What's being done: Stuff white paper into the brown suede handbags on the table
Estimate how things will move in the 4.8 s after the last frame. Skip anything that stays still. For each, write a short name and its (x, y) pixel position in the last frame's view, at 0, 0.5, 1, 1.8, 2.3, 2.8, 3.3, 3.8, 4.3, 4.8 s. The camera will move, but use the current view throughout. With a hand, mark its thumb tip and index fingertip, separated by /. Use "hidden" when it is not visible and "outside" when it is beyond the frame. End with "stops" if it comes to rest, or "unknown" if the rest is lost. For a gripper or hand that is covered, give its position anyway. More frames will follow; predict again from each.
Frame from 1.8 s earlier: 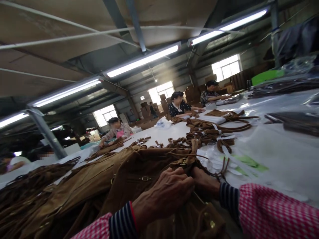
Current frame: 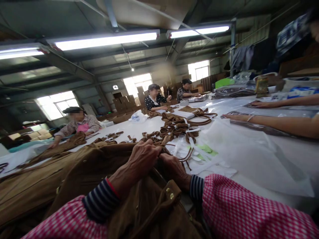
brown suede handbag: (130, 196) (123, 187) (120, 197) (122, 191) (119, 190) (119, 192) (121, 194) (123, 196) (124, 194) (122, 193)
left hand: (156, 158)/(156, 160) (152, 168)/(157, 166) (155, 167)/(156, 168) (153, 164)/(151, 167) stops
right hand: (161, 164)/(158, 164) (159, 163)/(156, 164) (159, 157)/(158, 158) (176, 155)/(171, 155) (189, 139)/(185, 141) (198, 147)/(186, 146) (205, 182)/(210, 186) (259, 213)/(270, 217) (219, 181)/(225, 185) (219, 179)/(220, 180)

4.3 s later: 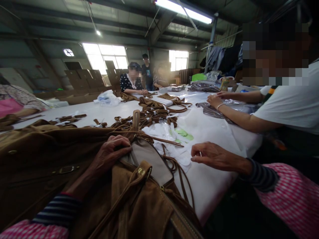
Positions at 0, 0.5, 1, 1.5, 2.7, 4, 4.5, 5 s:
brown suede handbag: (92, 186) (89, 186) (85, 178) (81, 167) (92, 182) (86, 172) (83, 179) (90, 185)
right hand: (193, 158)/(197, 161) (192, 157)/(193, 158) (175, 121)/(174, 122) unknown

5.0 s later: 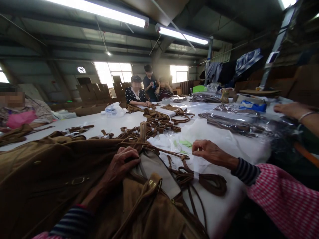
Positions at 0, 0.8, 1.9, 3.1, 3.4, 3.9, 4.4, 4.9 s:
brown suede handbag: (100, 196) (102, 195) (106, 217) (105, 215) (105, 213) (104, 202) (99, 180) (96, 195)
coiled brown shoulder strap: (200, 180) (200, 180) (170, 182) hidden hidden hidden hidden hidden
left hand: (140, 160)/(138, 162) (141, 159)/(139, 162) (134, 158)/(137, 162) (136, 159)/(138, 163) (134, 163)/(137, 166) (135, 163)/(138, 165) (138, 156)/(138, 157) (142, 151)/(139, 156)
right hand: (194, 154)/(195, 156) (197, 161)/(197, 163) (163, 157)/(163, 162) (145, 160)/(143, 163) (142, 164)/(140, 164) (146, 165)/(142, 167) (158, 156)/(157, 158) (142, 146)/(145, 150)

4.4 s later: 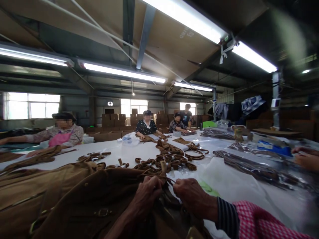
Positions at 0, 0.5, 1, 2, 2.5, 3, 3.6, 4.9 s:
brown suede handbag: (125, 212) (124, 228) outside outside outside (126, 215) outside outside
left hand: (160, 191)/(160, 192) (166, 185)/(163, 190) (168, 188)/(166, 191) (166, 193)/(167, 194) (166, 195)/(168, 196) (164, 192)/(165, 196) (167, 196)/(173, 191) (158, 193)/(163, 198)
right hand: (180, 194)/(179, 197) (166, 179)/(169, 185) (169, 183)/(170, 190) (168, 194)/(170, 198) (168, 195)/(170, 198) (166, 190)/(169, 197) (178, 184)/(176, 185) (188, 210)/(187, 207)

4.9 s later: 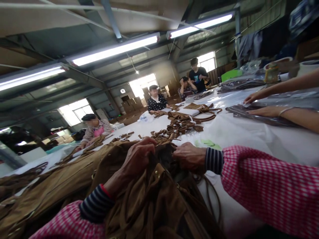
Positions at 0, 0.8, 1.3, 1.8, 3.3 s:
brown suede handbag: (142, 196) (142, 190) (152, 183) (148, 185) (144, 212)
left hand: (149, 156)/(153, 159) (171, 170)/(173, 158) (171, 141)/(169, 144) (169, 135)/(167, 136) (185, 218)/(195, 206)
right hand: (180, 163)/(180, 161) (177, 168)/(178, 168) (178, 148)/(176, 148) (175, 143)/(172, 143) (226, 227)/(231, 237)

